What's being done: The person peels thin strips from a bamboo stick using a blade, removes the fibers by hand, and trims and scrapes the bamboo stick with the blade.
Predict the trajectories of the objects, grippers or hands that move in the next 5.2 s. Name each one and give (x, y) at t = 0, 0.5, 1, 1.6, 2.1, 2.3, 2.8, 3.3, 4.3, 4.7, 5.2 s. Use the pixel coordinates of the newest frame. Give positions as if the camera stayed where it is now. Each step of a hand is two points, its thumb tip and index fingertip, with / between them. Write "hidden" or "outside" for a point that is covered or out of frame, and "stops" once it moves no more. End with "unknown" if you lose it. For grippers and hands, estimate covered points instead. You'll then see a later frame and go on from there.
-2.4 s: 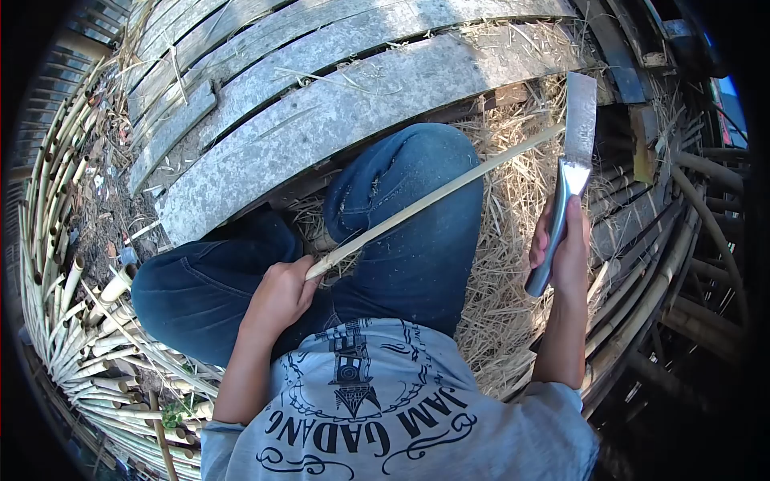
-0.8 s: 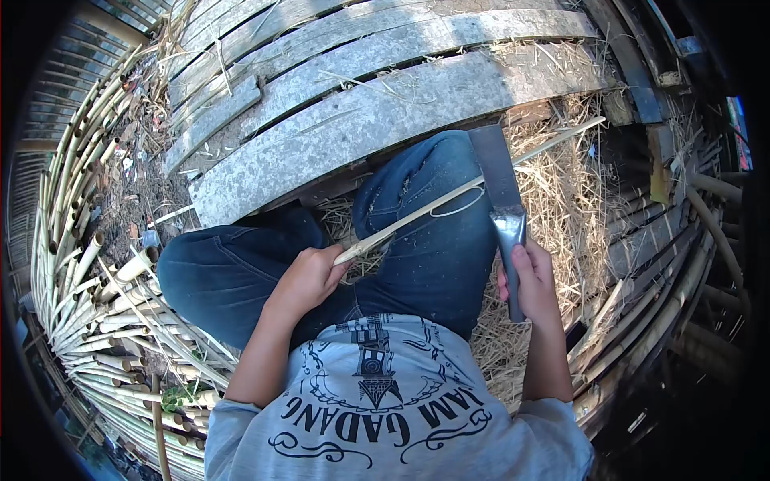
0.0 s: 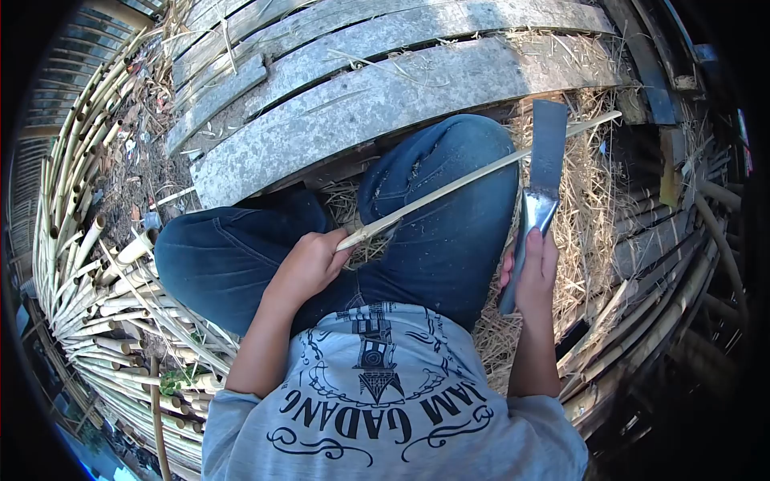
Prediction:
flat bamboo stick: (467, 179) (471, 179) (463, 183) (458, 185) (464, 178) (459, 181) (456, 179) (448, 182) (457, 172) stops
broad steel blade with metal handle: (539, 204) (464, 227) (519, 213) (524, 211) (460, 232) (423, 256) (423, 260) (413, 261) (430, 258) (433, 256) (436, 251)
right hand: (524, 229)/(515, 234) (468, 263)/(472, 261) (498, 242)/(491, 244) (497, 243)/(490, 247) (459, 269)/(463, 270) (430, 288)/(434, 291) (437, 281)/(429, 302) (430, 281)/(421, 300) (444, 279)/(432, 304) (443, 277)/(434, 297) (444, 273)/(434, 297)

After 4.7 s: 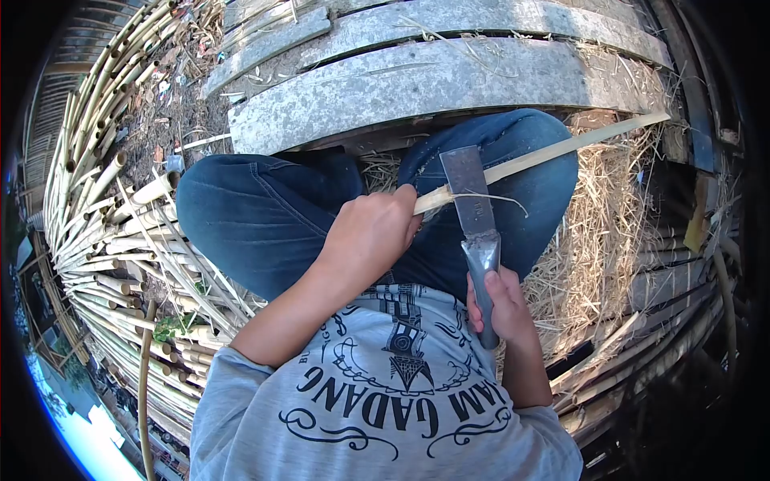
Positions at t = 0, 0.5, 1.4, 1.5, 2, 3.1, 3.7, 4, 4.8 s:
flat bamboo stick: (525, 162) (523, 162) (515, 160) (516, 158) (521, 160) (521, 161) (519, 166) (518, 164) (530, 144)
broad steel blade with metal handle: (481, 244) (485, 241) (501, 232) (510, 230) (487, 243) (502, 231) (483, 240) (477, 240) (575, 209)
left hand: (409, 217)/(399, 211) (410, 215)/(398, 209) (399, 211)/(405, 190) (392, 212)/(401, 191) (406, 218)/(409, 200) (405, 214)/(396, 204) (406, 213)/(397, 204) (402, 214)/(393, 204) (412, 217)/(388, 212)
right hand: (490, 268)/(472, 287) (491, 265)/(472, 287) (510, 258)/(482, 279) (515, 256)/(483, 273) (502, 264)/(473, 286) (510, 257)/(481, 276) (503, 259)/(474, 278) (486, 266)/(465, 285) (531, 252)/(547, 234)

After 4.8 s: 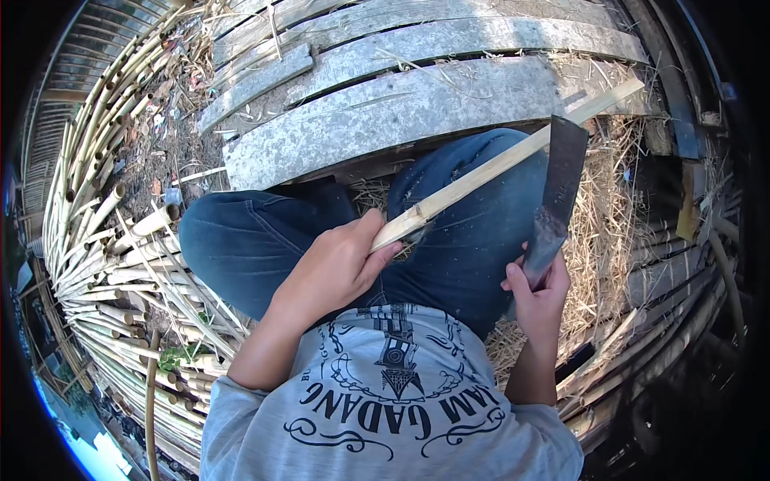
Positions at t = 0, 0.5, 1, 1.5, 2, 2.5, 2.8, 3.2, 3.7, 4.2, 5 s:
flat bamboo stick: (499, 165) (535, 180) (533, 181) (532, 182) (535, 185) (523, 177) (527, 174) (526, 174) (530, 181) (525, 175) (526, 191)
broad steel blade with metal handle: (551, 220) (487, 240) (489, 240) (523, 235) (519, 235) (607, 211) (507, 236) (538, 224) (499, 239) (522, 216) (568, 192)
left hand: (394, 243)/(373, 240) (440, 273)/(419, 259) (436, 265)/(422, 267) (434, 267)/(422, 270) (438, 268)/(427, 270) (425, 272)/(418, 273) (443, 266)/(429, 269) (443, 263)/(428, 267) (439, 266)/(430, 267) (440, 269)/(429, 270) (439, 273)/(430, 272)
right hand: (512, 265)/(526, 247) (491, 268)/(520, 259) (491, 266)/(535, 263) (516, 258)/(558, 257) (513, 262)/(554, 259) (598, 228)/(617, 244) (504, 260)/(549, 251) (531, 248)/(576, 246) (508, 259)/(552, 249) (515, 244)/(555, 242) (545, 228)/(579, 238)

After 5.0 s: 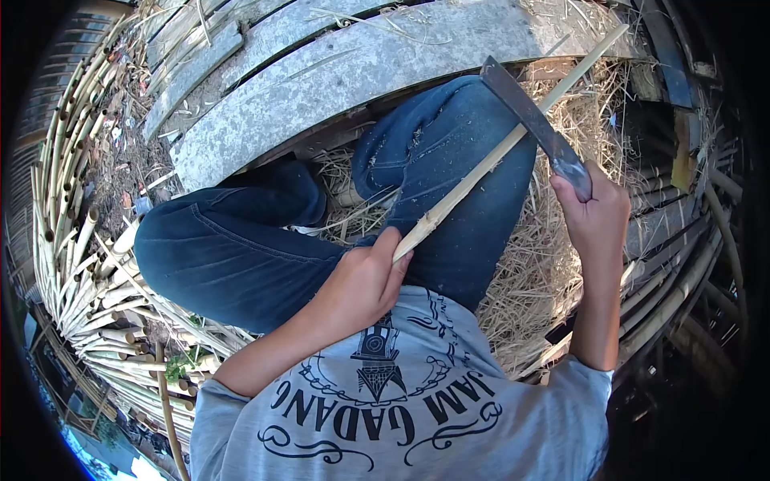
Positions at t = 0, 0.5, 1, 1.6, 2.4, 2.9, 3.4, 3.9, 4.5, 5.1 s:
flat bamboo stick: (503, 148) (508, 142) (507, 142) (495, 129) (520, 150) (515, 146) (515, 147) (518, 140) (516, 132) (506, 117)
broad steel blade with metal handle: (555, 146) (518, 194) (487, 219) (562, 185) (529, 186) (533, 185) (528, 181) (553, 152) (536, 163) (510, 174)
left hand: (407, 255)/(397, 255) (407, 249)/(395, 252) (405, 250)/(395, 251) (405, 244)/(393, 244) (412, 248)/(401, 252) (416, 249)/(402, 252) (408, 245)/(396, 248) (413, 249)/(399, 249) (409, 249)/(398, 252) (400, 246)/(376, 274)
right hand: (531, 192)/(572, 200) (501, 226)/(551, 220) (486, 246)/(539, 228) (542, 217)/(557, 217) (515, 217)/(556, 214) (515, 219)/(553, 217) (516, 209)/(559, 204) (531, 195)/(567, 204) (524, 183)/(522, 194) (506, 209)/(525, 217)

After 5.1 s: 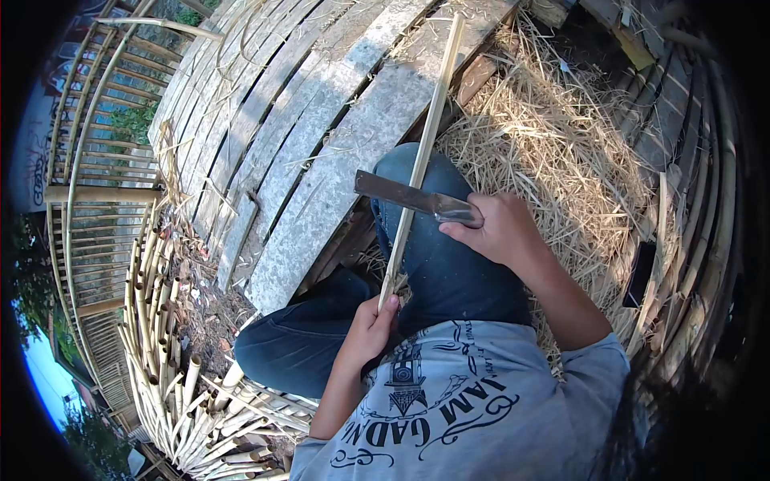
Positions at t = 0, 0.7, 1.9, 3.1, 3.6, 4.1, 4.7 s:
flat bamboo stick: (421, 165) (417, 175) (415, 229) (401, 162) (459, 149) (451, 162) (454, 154)
broad steel blade with metal handle: (436, 204) (422, 231) (430, 216) (505, 182) (451, 201) (460, 192) (456, 186)
left hand: (395, 294)/(392, 320) (390, 303)/(392, 308) (378, 354)/(378, 357) (361, 314)/(355, 324) (404, 286)/(397, 293) (402, 304)/(401, 309) (405, 295)/(402, 303)
right hand: (442, 231)/(478, 224) (428, 256)/(474, 235) (429, 242)/(470, 227) (498, 197)/(492, 217) (452, 225)/(487, 219) (464, 208)/(495, 198) (460, 207)/(492, 195)

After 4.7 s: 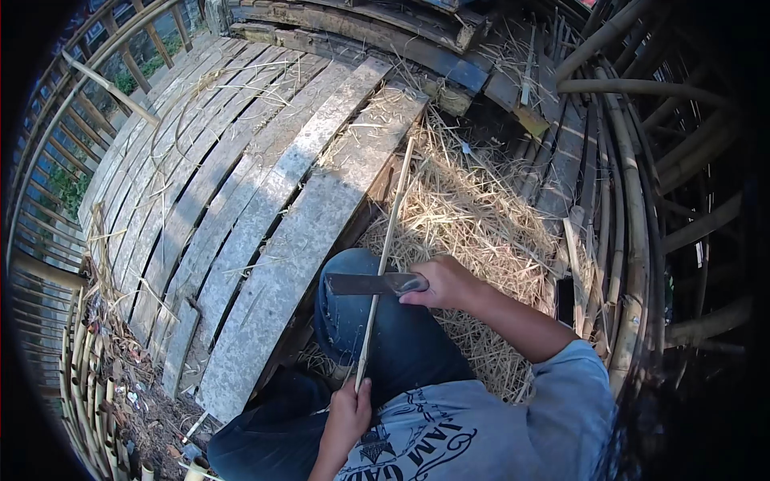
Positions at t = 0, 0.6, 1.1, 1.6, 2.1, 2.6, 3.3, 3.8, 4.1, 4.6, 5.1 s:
flat bamboo stick: (385, 256) (385, 263) (380, 262) (377, 273) (376, 273) (373, 274) (376, 271) (393, 275) (380, 275) (382, 281) (376, 277)
broad steel blade with metal handle: (392, 284) (391, 293) (411, 255) (394, 287) (405, 262) (425, 229) (398, 262) (493, 207) (403, 265) (424, 212) (437, 254)
left hand: (365, 382)/(363, 389) (362, 384)/(364, 391) (365, 386)/(365, 393) (367, 394)/(365, 411) (368, 392)/(368, 409) (369, 393)/(371, 412) (372, 394)/(372, 411) (372, 395)/(370, 413) (369, 395)/(368, 416) (374, 399)/(372, 418) (368, 403)/(368, 421)
right hand: (400, 300)/(423, 285) (406, 308)/(425, 281) (417, 273)/(433, 242) (410, 301)/(427, 273) (416, 279)/(432, 240) (430, 249)/(452, 215) (410, 265)/(423, 238) (484, 211)/(492, 223) (412, 284)/(431, 251) (431, 227)/(458, 205) (440, 276)/(462, 265)

